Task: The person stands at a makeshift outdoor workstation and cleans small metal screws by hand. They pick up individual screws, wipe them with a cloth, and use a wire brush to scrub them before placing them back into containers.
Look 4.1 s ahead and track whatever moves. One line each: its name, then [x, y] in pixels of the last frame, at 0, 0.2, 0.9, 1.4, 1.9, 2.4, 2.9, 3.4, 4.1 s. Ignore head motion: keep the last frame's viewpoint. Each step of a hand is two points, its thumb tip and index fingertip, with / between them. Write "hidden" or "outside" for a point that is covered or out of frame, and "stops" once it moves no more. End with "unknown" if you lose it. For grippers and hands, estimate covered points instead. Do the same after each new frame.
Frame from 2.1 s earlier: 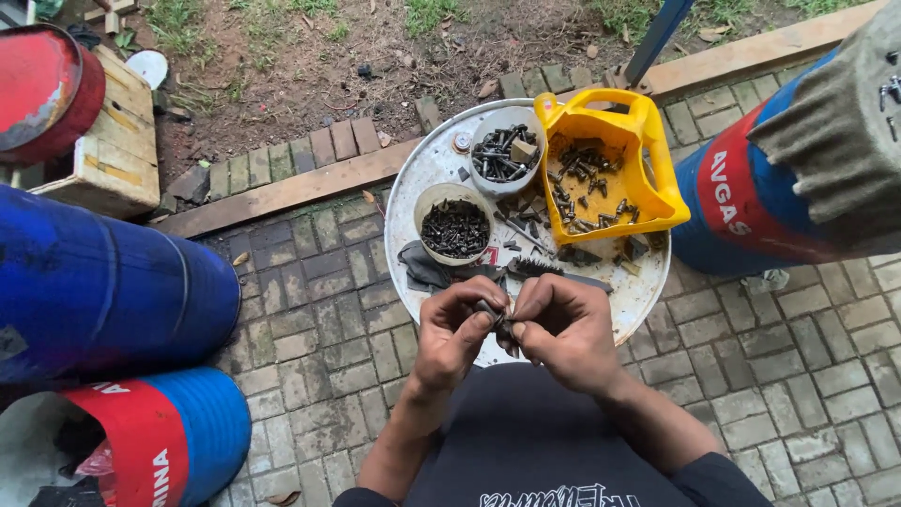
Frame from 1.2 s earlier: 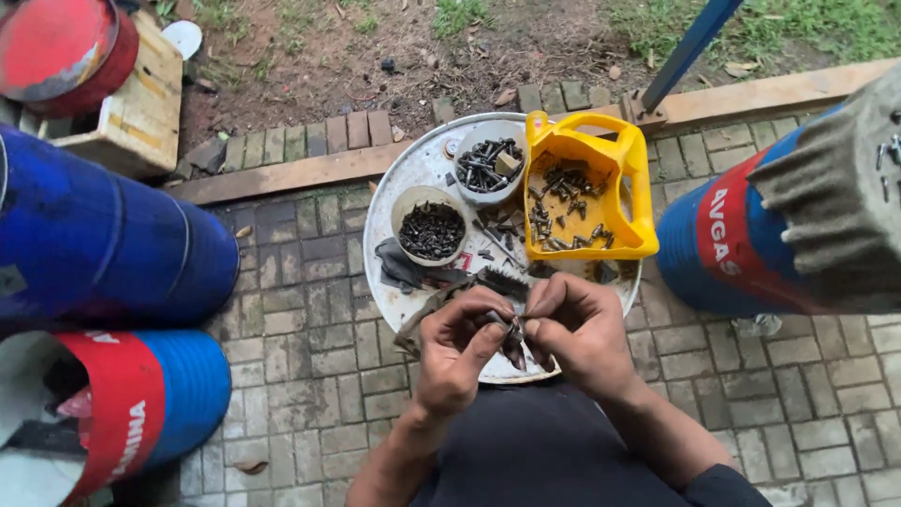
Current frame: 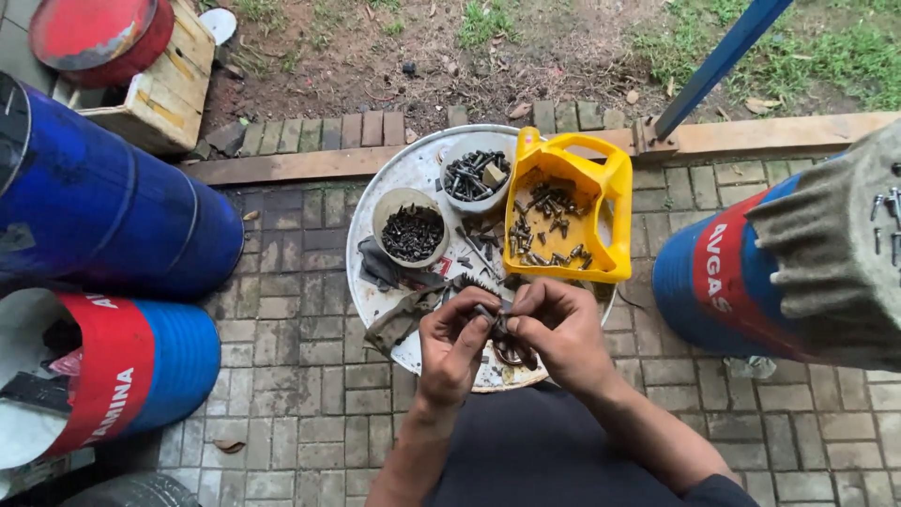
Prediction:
dark metal bolt: [490, 315] [485, 315] [493, 320] [493, 323] [490, 327] [475, 327] [494, 338] [509, 350] [502, 356]
small flat metal scraper blade: [507, 307] [501, 305] [509, 311] [508, 317] [507, 320] [509, 321] [517, 342] [520, 346] hidden
left hand: [485, 314]/[497, 310] [479, 314]/[489, 308] [491, 320]/[501, 316] [490, 319]/[500, 318] [482, 326]/[492, 324] [468, 322]/[478, 320] [477, 324]/[495, 325] [498, 349]/[500, 345] [493, 357]/[493, 350]
right hand: [504, 321]/[518, 319] [498, 315]/[510, 314] [507, 324]/[519, 324] [508, 321]/[519, 321] [503, 340]/[518, 338] [519, 321]/[520, 303] [522, 345]/[529, 335] [518, 354]/[527, 351] [526, 359]/[515, 367]

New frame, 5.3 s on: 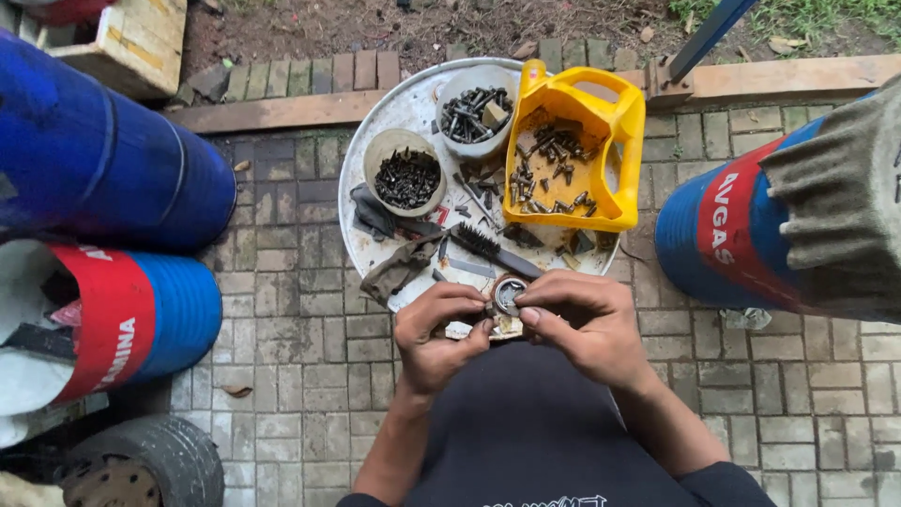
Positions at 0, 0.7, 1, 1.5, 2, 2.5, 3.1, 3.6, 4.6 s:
dark metal bolt: [493, 310] [491, 321] [489, 325] [495, 326] [495, 319] [497, 315] [502, 309] [504, 310] [501, 326]
left hand: [496, 316]/[482, 306] [492, 326]/[485, 315] [496, 326]/[487, 318] [501, 327]/[492, 316] [498, 323]/[488, 310] [500, 318]/[488, 306] [507, 311]/[494, 300] [510, 316]/[497, 305] [504, 333]/[493, 331]
right hand: [522, 311]/[517, 306] [504, 327]/[506, 319] [500, 319]/[495, 320] [506, 316]/[501, 316] [511, 320]/[507, 315] [507, 320]/[505, 314] [513, 307]/[515, 301] [512, 300]/[515, 296] [510, 325]/[512, 325]

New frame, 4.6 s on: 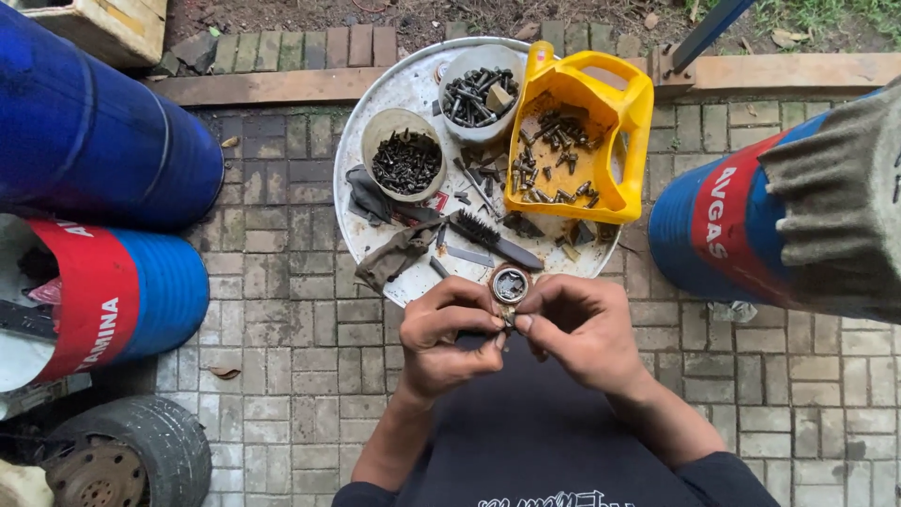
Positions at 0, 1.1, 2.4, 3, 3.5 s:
left hand: [509, 327]/[499, 325] [486, 333]/[475, 320] [490, 324]/[475, 312] [494, 315]/[477, 308] [491, 315]/[480, 303]

